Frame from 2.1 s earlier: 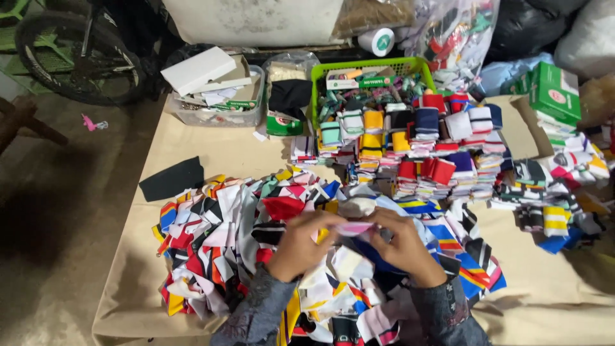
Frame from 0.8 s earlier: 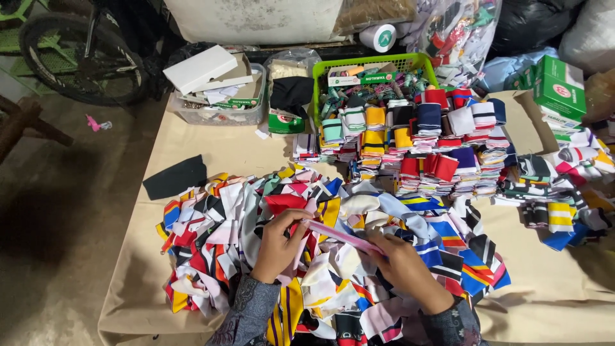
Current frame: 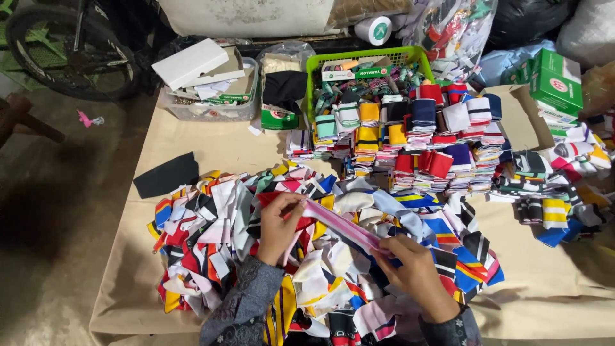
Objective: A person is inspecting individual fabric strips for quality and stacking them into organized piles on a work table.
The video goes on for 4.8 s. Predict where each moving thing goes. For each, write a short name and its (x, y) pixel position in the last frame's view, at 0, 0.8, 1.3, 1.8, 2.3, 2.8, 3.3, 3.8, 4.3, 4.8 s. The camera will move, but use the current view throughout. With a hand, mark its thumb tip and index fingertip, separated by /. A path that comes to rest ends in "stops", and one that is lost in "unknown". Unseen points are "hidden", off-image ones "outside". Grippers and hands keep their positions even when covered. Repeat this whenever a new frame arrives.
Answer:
pink and white fabric strip: (340, 225) (322, 223) (327, 222) (322, 223) (319, 220) (322, 216) (323, 213) (325, 224) (317, 236) (324, 219)
left hand: (305, 206)/(306, 198) (293, 197)/(294, 193) (297, 199)/(298, 196) (295, 199)/(296, 195) (295, 199)/(297, 194) (293, 200)/(296, 193) (294, 198)/(296, 193) (295, 197)/(296, 194) (295, 202)/(300, 199) (291, 195)/(293, 192)
right hand: (374, 254)/(378, 246) (334, 262)/(339, 258) (360, 235)/(357, 229) (345, 246)/(339, 244) (340, 238)/(335, 228) (341, 228)/(344, 229) (346, 235)/(346, 224) (353, 249)/(352, 238) (329, 276)/(330, 268) (355, 245)/(357, 236)

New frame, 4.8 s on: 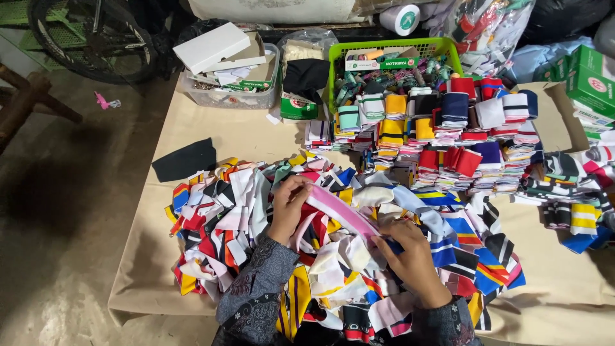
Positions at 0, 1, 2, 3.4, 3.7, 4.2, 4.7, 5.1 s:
pink and white fabric strip: (343, 212) (375, 228) (362, 234) (346, 220) (364, 218) (367, 218) stops
left hand: (310, 186)/(312, 184) (341, 204)/(344, 198) (317, 217)/(319, 212) (350, 228)/(344, 208) (357, 218)/(366, 203) (356, 215)/(364, 214) (360, 214)/(365, 210) (359, 217)/(358, 215)
right hand: (375, 240)/(377, 231) (411, 251)/(409, 245) (404, 256)/(406, 250) (360, 221)/(349, 213) (372, 223)/(369, 210) (372, 219)/(364, 209) (382, 217)/(373, 209) (382, 216)/(373, 210)

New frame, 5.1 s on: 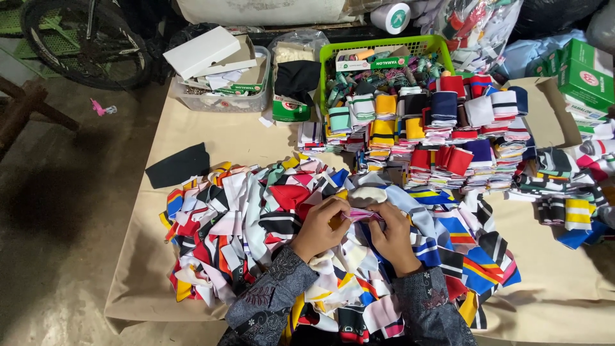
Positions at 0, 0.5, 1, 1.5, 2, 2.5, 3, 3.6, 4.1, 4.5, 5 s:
pink and white fabric strip: (360, 215) (365, 214) (372, 217) (369, 221) (367, 224) (368, 227) (359, 208) (362, 214) (362, 218) (363, 219) (365, 214)
left hand: (351, 217)/(350, 216) (350, 219)/(343, 220) (373, 215)/(371, 200) (369, 221)/(373, 203) (370, 218)/(377, 209) (367, 220)/(364, 209) (359, 201)/(362, 194) (357, 201)/(363, 206) (363, 203)/(364, 213) (363, 205)/(364, 209) (358, 208)/(364, 198)
right hand: (374, 216)/(365, 210) (373, 214)/(364, 210) (380, 214)/(379, 200) (378, 211)/(381, 195) (379, 213)/(377, 194) (379, 214)/(383, 189) (382, 205)/(377, 203) (381, 200)/(372, 206) (384, 201)/(370, 213) (369, 212)/(371, 215) (370, 212)/(367, 207)

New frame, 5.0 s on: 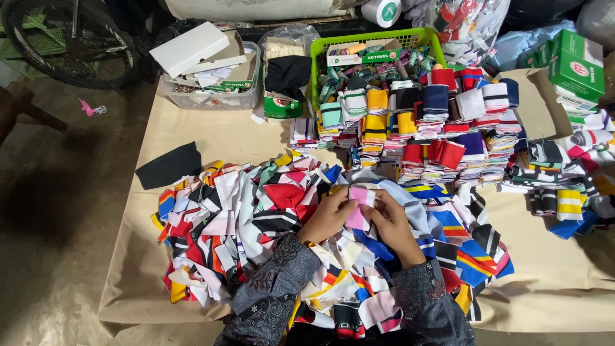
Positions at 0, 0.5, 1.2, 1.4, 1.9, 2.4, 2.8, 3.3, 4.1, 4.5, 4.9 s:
pink and white fabric strip: (359, 208) (359, 208) (361, 208) (362, 207) (361, 202) (358, 201) (363, 203) (362, 200) (309, 144) (299, 124) (301, 126)
left hand: (353, 202)/(359, 191) (356, 206)/(361, 196) (350, 199)/(356, 193) (349, 192)/(359, 194) (357, 197)/(358, 192) (359, 197)/(353, 193) (364, 200)/(358, 198) (362, 198)/(358, 192) (309, 143)/(308, 142) (300, 124)/(297, 125) (301, 126)/(296, 125)
right hand: (364, 206)/(361, 201) (368, 207)/(365, 199) (369, 205)/(359, 201) (375, 205)/(361, 205) (363, 204)/(358, 196) (362, 200)/(354, 209) (372, 193)/(362, 208) (371, 199)/(361, 207) (365, 198)/(356, 208) stops

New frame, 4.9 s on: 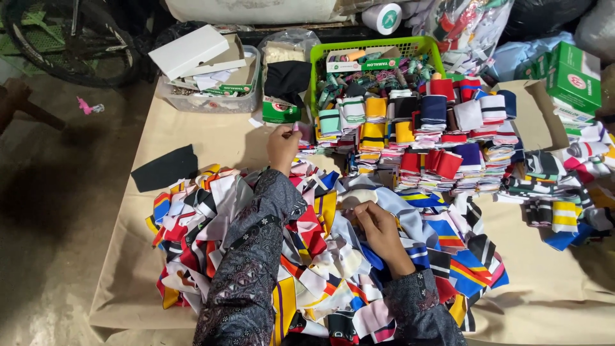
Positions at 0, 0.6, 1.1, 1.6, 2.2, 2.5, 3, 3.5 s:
left hand: (301, 132)/(296, 131) (304, 126)/(301, 130) (297, 130)/(293, 130) (296, 126)/(293, 127) (303, 123)/(303, 128) (302, 127)/(304, 130) (293, 128)/(291, 124) (307, 146)/(305, 148)

